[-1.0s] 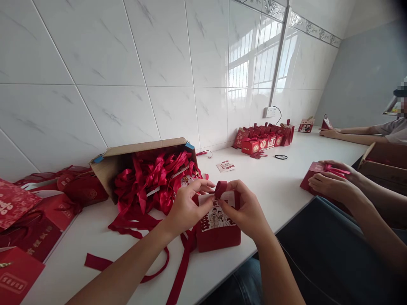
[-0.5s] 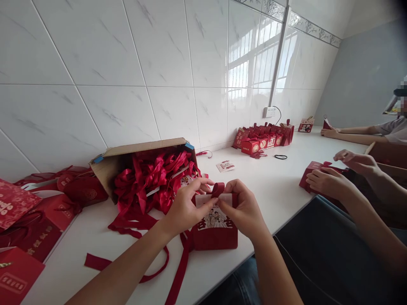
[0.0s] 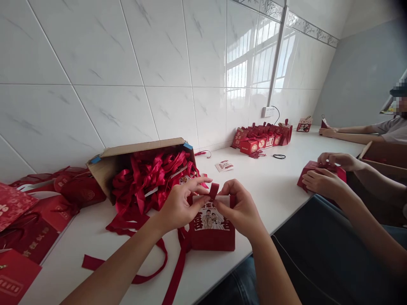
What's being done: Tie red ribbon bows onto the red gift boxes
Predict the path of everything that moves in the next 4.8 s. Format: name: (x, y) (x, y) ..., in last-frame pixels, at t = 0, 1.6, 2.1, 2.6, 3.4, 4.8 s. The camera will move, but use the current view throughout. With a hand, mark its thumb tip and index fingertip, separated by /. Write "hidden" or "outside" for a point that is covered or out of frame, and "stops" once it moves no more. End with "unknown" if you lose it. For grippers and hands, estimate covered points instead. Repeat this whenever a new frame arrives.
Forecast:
red gift box with cartoon couple print: (212, 223) (273, 150) stops
red gift box with gold rope handle: hidden outside outside outside (172, 246) (183, 262)
red satin ribbon: (178, 267) (178, 267) (178, 267) (160, 279) (221, 193) (243, 255)
right hand: (216, 202)/(223, 197) (233, 207)/(241, 195) (229, 206)/(230, 196) (166, 273)/(155, 275) (231, 188)/(229, 189) (209, 229)/(226, 239)

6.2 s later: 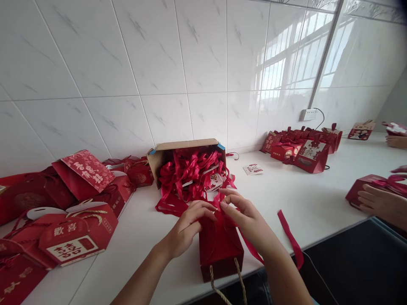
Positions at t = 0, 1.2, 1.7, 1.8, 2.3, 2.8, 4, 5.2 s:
red satin ribbon: (254, 250) (292, 243) (295, 243) (297, 242) (190, 211) (198, 214) (218, 193) (225, 194)
left hand: (199, 228)/(216, 223) (206, 215)/(210, 213) (207, 219)/(199, 230) (195, 205)/(193, 214) (138, 182)/(142, 182) (128, 185)/(131, 188) (216, 170)/(218, 177) (224, 170)/(227, 171)
right hand: (224, 202)/(224, 213) (212, 223)/(213, 230) (212, 219)/(211, 226) (221, 211)/(218, 211) (264, 263)/(259, 275) (262, 183)/(250, 188) (220, 165)/(217, 187) (221, 181)/(221, 192)

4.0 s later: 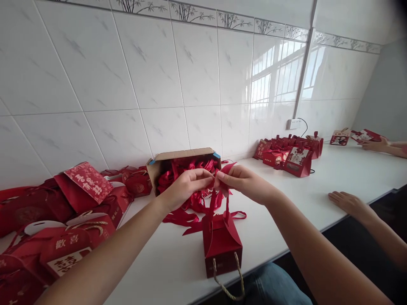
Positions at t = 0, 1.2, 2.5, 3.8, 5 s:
red gift box with gold rope handle: (221, 244) (229, 242) (226, 240) (239, 251) (234, 240)
red satin ribbon: (216, 197) (226, 198) (227, 223) (241, 222) (229, 219)
left hand: (214, 177)/(216, 183) (220, 176)/(223, 178) (216, 216)/(211, 224) (226, 220)/(233, 223) (157, 235)/(160, 210)
right hand: (217, 173)/(216, 192) (219, 186)/(219, 196) (245, 226)/(249, 221) (233, 227)/(237, 230) (249, 254)/(248, 202)

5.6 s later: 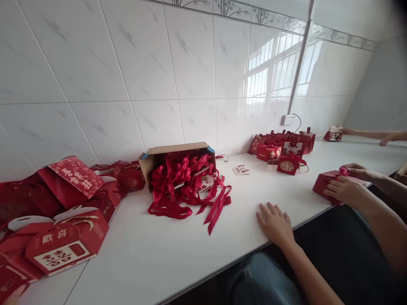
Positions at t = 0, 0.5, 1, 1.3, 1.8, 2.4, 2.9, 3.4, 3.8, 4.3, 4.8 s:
red gift box with red cord handle: hidden hidden (145, 245) (176, 231) (192, 223) (190, 233) (188, 237) (190, 237) (187, 236) (190, 237) (195, 235)
red satin ribbon: (217, 208) (217, 208) (217, 208) (217, 208) (221, 198) (213, 207) (207, 208) (200, 213) (192, 202) (221, 204) (193, 207)
right hand: (258, 215)/(260, 206) (259, 214)/(261, 205) (260, 214)/(262, 205) (223, 226)/(212, 221) (237, 201)/(235, 205) (219, 201)/(222, 209) (210, 207)/(213, 214) (203, 214)/(205, 221) (192, 203)/(189, 209) (251, 158)/(255, 173) (196, 209)/(195, 218)

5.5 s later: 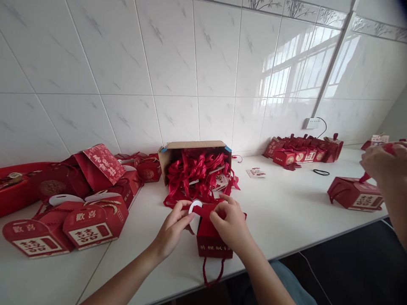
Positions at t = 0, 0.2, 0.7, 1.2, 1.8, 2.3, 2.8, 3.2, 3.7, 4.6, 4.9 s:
red satin ribbon: (205, 209) (202, 212) (205, 210) (200, 210) (200, 209) (190, 209) (191, 222) (195, 206) (197, 196) (220, 190) (222, 174)
left hand: (195, 211)/(196, 208) (196, 211)/(196, 209) (197, 206)/(196, 219) (199, 200)/(195, 215) (202, 202)/(196, 216) (159, 208)/(153, 215) (194, 233)/(199, 238) (175, 186)/(186, 186) (186, 173)/(198, 176) (222, 182)/(230, 158) (213, 184)/(215, 188)
right hand: (215, 214)/(214, 221) (211, 217)/(213, 224) (210, 212)/(208, 218) (212, 213)/(210, 220) (212, 214)/(209, 220) (243, 206)/(241, 216) (239, 219)/(229, 225) (250, 195)/(241, 199) (244, 176)/(246, 180) (224, 164)/(216, 172) (224, 174)/(229, 190)

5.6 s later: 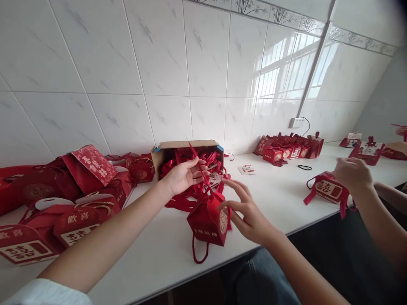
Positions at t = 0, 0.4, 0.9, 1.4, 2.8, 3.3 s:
red gift box with red cord handle: (209, 220) (210, 213) (212, 213) (212, 221) (219, 231) (224, 237)
red satin ribbon: (209, 188) (226, 206) (212, 199) (215, 206) (218, 209) (218, 211)
left hand: (198, 159)/(204, 164) (188, 183)/(185, 185) (203, 199)/(201, 194) (199, 200)/(192, 208) (212, 215)/(222, 213) (214, 215)/(217, 220)
right hand: (228, 209)/(218, 213) (253, 211)/(244, 212) (223, 204)/(221, 193) (233, 211)/(240, 215) (220, 219)/(223, 221) (225, 219)/(224, 224)

